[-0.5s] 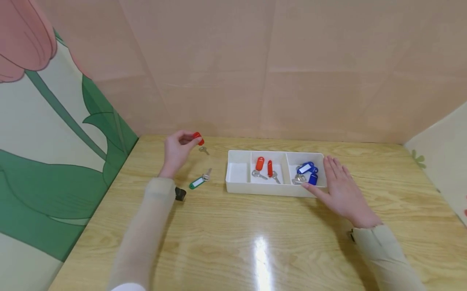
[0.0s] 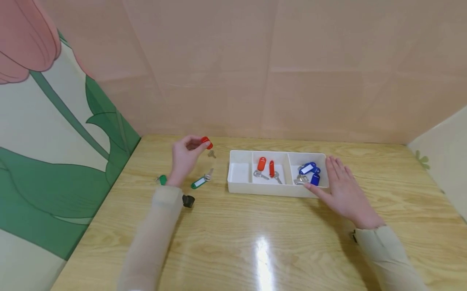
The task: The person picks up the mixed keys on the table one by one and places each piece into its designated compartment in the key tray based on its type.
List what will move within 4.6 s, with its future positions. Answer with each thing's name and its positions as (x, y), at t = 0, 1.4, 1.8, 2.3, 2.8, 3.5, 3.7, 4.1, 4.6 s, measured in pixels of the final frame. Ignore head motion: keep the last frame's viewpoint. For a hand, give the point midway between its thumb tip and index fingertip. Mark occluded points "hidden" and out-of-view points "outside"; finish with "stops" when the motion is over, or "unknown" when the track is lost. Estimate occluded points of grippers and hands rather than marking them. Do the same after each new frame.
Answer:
key with red tag: (209, 146) (224, 148) (233, 150) (244, 152) (254, 154) (266, 159) (269, 161) (275, 166) (276, 168)
left hand: (215, 141) (228, 140) (236, 142) (248, 145) (259, 146) (272, 152) (274, 154) (280, 159) (281, 160)

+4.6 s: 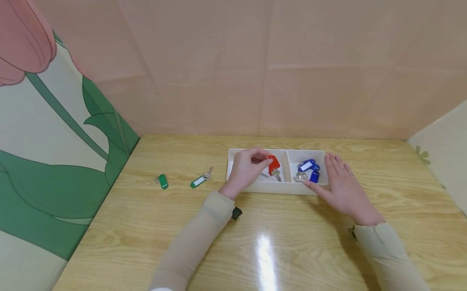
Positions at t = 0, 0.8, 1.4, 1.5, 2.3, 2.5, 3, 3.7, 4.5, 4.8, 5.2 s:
key with red tag: (274, 166) (264, 170) stops
left hand: (280, 158) (267, 151) (255, 150) (254, 150) (240, 157) (237, 160) (229, 163) (213, 168) (206, 176) (206, 178) (207, 180)

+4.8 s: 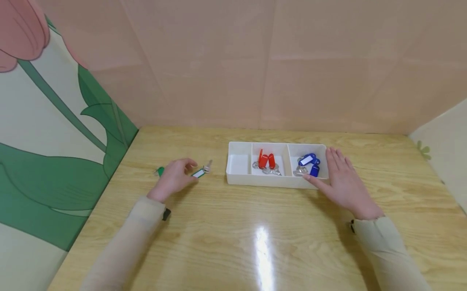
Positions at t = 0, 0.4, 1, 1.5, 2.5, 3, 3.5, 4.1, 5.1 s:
key with green tag and white label: (202, 171) (202, 172) (205, 174) (206, 176) (197, 170) (197, 169) (196, 167) (198, 163) (204, 159)
left hand: (206, 172) (206, 174) (207, 178) (207, 177) (204, 164) (204, 161) (205, 158) (208, 153) (214, 145)

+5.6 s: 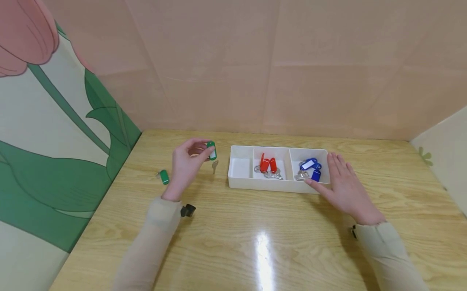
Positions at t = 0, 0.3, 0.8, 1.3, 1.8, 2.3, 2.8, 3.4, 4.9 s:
key with green tag and white label: (213, 156) (215, 154) (218, 154) (224, 153) (229, 153) (234, 153) (238, 153) (238, 155) (245, 167)
left hand: (220, 145) (223, 144) (226, 143) (231, 142) (237, 142) (243, 141) (247, 142) (248, 145) (246, 148)

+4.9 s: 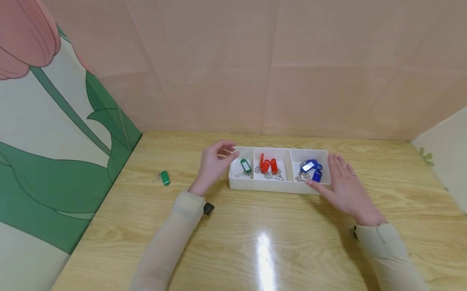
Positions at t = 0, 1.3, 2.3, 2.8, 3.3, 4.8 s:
left hand: (246, 149) (238, 155) (225, 159) (216, 159) (212, 159) (181, 157)

